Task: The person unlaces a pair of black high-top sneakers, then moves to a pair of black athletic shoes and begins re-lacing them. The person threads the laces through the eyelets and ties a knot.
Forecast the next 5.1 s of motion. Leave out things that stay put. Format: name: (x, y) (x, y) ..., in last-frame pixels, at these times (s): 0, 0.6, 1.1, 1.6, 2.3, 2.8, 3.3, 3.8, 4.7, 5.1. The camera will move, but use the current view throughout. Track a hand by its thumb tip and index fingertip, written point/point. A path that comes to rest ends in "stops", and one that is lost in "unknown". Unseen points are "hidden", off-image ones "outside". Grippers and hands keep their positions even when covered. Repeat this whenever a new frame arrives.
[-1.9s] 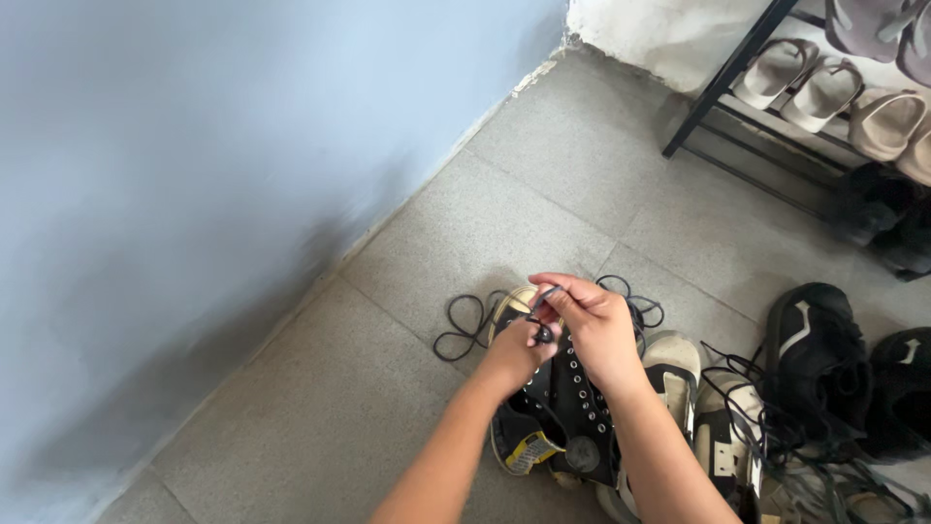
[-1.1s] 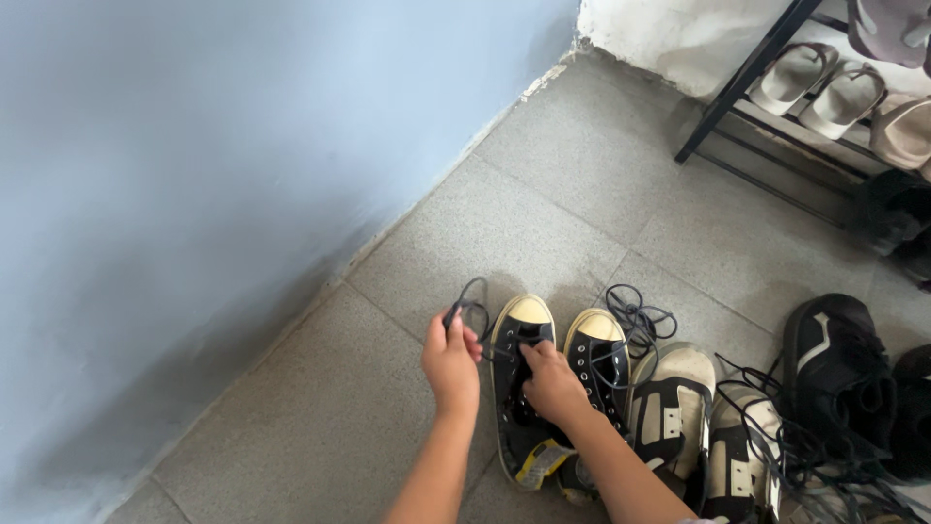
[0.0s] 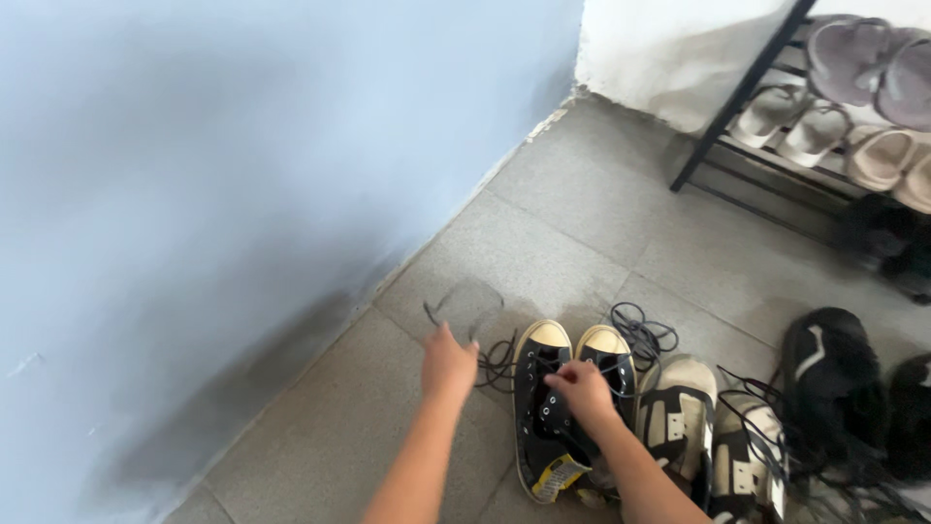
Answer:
black high-top sneaker with cream toe: (544, 408) (545, 419) (547, 414) (554, 428) (541, 415) (542, 415) (537, 415) (540, 419) (536, 413) (527, 424)
dark gray shoelace: (477, 332) (473, 344) (494, 339) (494, 344) (478, 342) (473, 342) (473, 338) (483, 336) (479, 331) (468, 328)
left hand: (475, 340)/(439, 319) (552, 361)/(546, 363) (553, 369)/(555, 350) (601, 336)/(604, 341) (542, 400)/(544, 388) (535, 397)/(538, 383) (538, 358)/(541, 369) (558, 370)/(563, 372) (520, 352)/(519, 349) (480, 351)/(475, 350)
right hand: (549, 383)/(561, 380) (581, 400)/(582, 389) (614, 313)/(593, 327) (577, 370)/(565, 369) (572, 374)/(580, 362) (543, 387)/(549, 377) (554, 382)/(547, 367) (556, 314)/(544, 325) (539, 352)/(542, 332) (534, 404)/(540, 386)

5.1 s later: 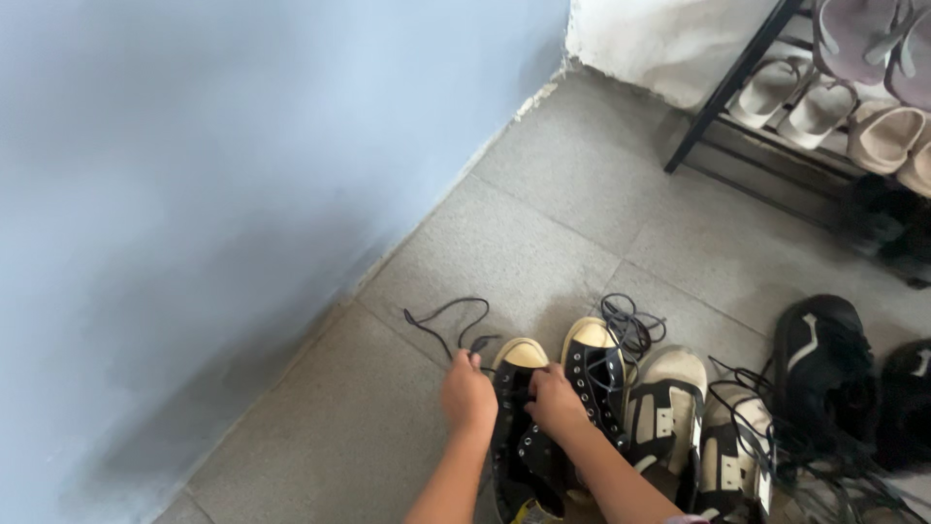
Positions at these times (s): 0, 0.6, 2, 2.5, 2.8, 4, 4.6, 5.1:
black high-top sneaker with cream toe: (524, 429) (535, 435) (540, 451) (539, 458) (548, 479) (530, 424) (532, 431) (526, 394)
dark gray shoelace: (460, 330) (460, 339) (573, 347) (569, 341) (598, 305) (505, 367) (529, 345) (571, 305)
left hand: (472, 356)/(467, 355) (513, 377)/(516, 349) (594, 293)/(617, 283) (588, 376)/(575, 378) (610, 312)/(620, 329) (511, 408)/(501, 388) (555, 343)/(554, 348) (561, 295)/(556, 306)
right hand: (531, 408)/(537, 389) (536, 363)/(553, 366) (534, 403)/(537, 379) (569, 322)/(552, 324) (631, 340)/(625, 326) (584, 367)/(577, 378) (577, 337)/(570, 341) (603, 331)/(602, 335)

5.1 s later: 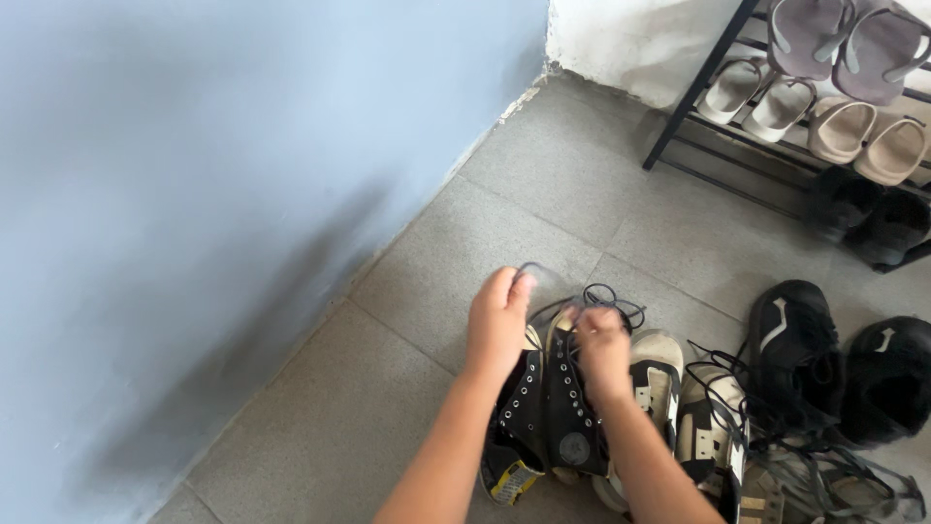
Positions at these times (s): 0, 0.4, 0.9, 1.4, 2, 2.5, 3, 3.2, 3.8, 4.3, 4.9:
dark gray shoelace: (550, 295) (545, 298) (547, 324) stops
black athletic shoe with white stripe: (796, 357) (796, 357) (796, 357) (796, 357) (829, 345) (810, 385) (823, 381) (827, 379) (847, 375) (861, 374) (886, 368)
black athletic shoe with white stripe: (884, 378) (884, 378) (884, 378) (884, 378) outside (908, 413) outside stops
flat black shoelace: hidden hidden (817, 342) (817, 342) (817, 342) (817, 342) (847, 360) (908, 320) (886, 333) (856, 355) (828, 335)
left hand: (529, 279)/(526, 290) (584, 327)/(588, 285) (643, 344)/(632, 323) (867, 385)/(857, 368) (898, 413)/(909, 401) (880, 421)/(876, 419) (861, 374)/(865, 358) (864, 374)/(859, 362) (926, 314)/(916, 303) (854, 359)/(850, 350) (816, 304)/(799, 278)
right hand: (576, 317)/(576, 321) (602, 332)/(606, 304) (667, 352)/(674, 333) (869, 395)/(876, 380) (908, 421)/outside (884, 429)/(882, 425) (897, 348)/(892, 350) outside (876, 380)/(878, 374) (925, 367)/outside outside

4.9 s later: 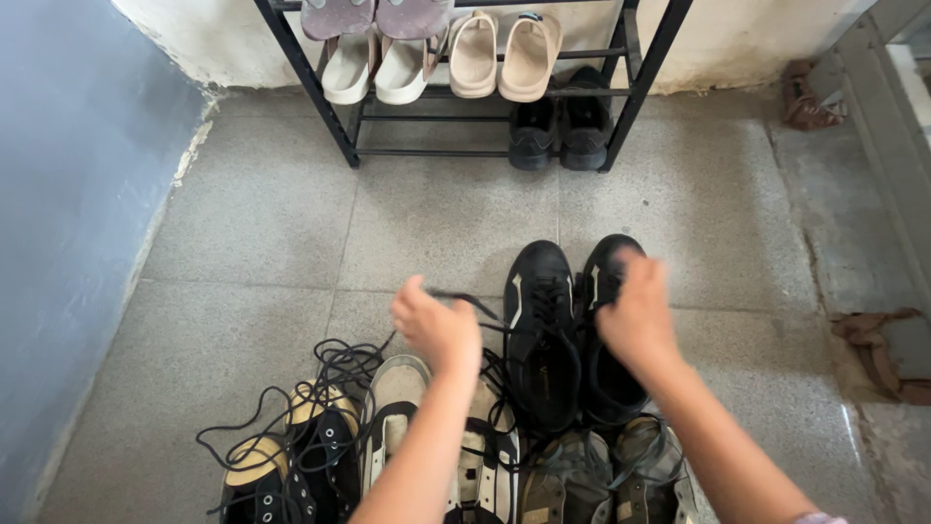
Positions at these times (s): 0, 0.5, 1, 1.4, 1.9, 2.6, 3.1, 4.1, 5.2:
flat black shoelace: (495, 313) (500, 322) (504, 322) (520, 314) (519, 322) (525, 318) (521, 313) (543, 311) (577, 308)
left hand: (452, 299)/(420, 280) (529, 339)/(525, 314) (534, 341)/(548, 327) (519, 312)/(520, 311) (555, 341)/(555, 337) (569, 333)/(563, 331) (516, 315)/(524, 319) (525, 341)/(533, 326) (518, 346)/(509, 330)
right hand: (607, 309)/(623, 258) (567, 337)/(575, 319) (572, 343)/(579, 330) (573, 340)/(563, 332) (574, 341)/(584, 320) (573, 339)/(586, 323) (576, 344)/(591, 325) (584, 301)/(590, 303) (628, 254)/(633, 253)

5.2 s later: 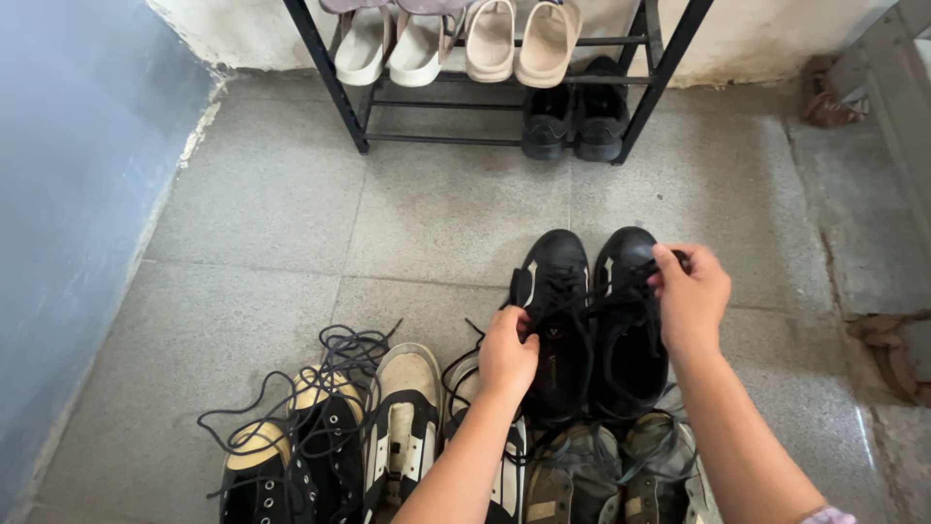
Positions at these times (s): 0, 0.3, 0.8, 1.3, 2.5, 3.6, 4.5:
flat black shoelace: (596, 298) (553, 295) (569, 295) (535, 301) (497, 299) (526, 307) (538, 303)
left hand: (533, 337)/(525, 320) (535, 336)/(517, 313) (534, 340)/(528, 295) (552, 310)/(548, 306) (430, 258)/(440, 261) (530, 319)/(520, 320) (525, 318)/(516, 319)
right hand: (652, 244)/(656, 244) (555, 331)/(558, 308) (618, 290)/(638, 268) (585, 320)/(596, 310) (589, 323)/(602, 308) (551, 315)/(550, 307) (582, 288)/(581, 283)

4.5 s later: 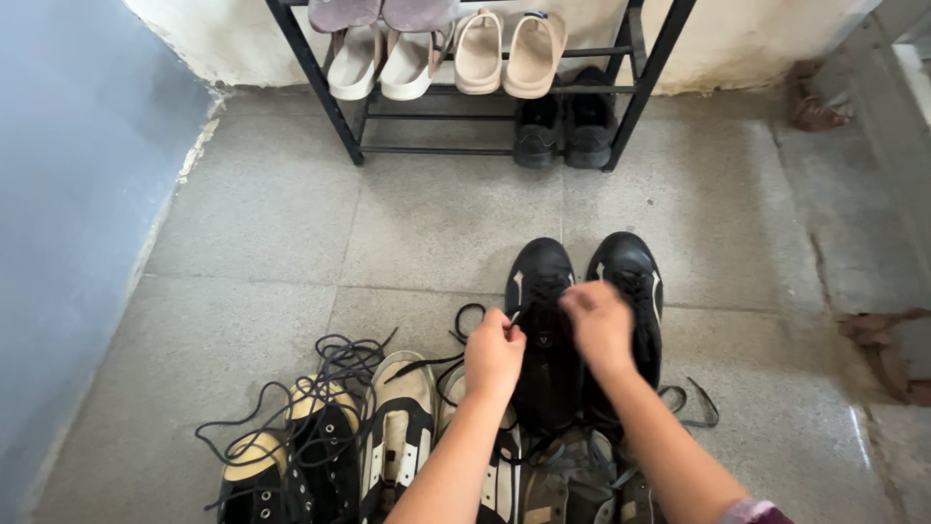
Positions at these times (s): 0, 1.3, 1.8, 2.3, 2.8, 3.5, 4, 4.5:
flat black shoelace: (529, 309) (506, 318) (493, 319) (516, 312) (531, 305) (551, 306) (559, 300) (526, 303)
left hand: (517, 324)/(508, 325) (487, 289)/(497, 301) (469, 300)/(473, 298) (496, 318)/(494, 304) (523, 341)/(512, 335) (524, 342)/(516, 341) (523, 342)/(513, 338) (525, 340)/(516, 311)
right hand: (573, 294)/(572, 288) (573, 324)/(588, 325) (572, 325)/(587, 326) (556, 330)/(540, 310) (562, 297)/(568, 281) (597, 291)/(592, 278) (636, 257)/(634, 264) (547, 324)/(554, 270)

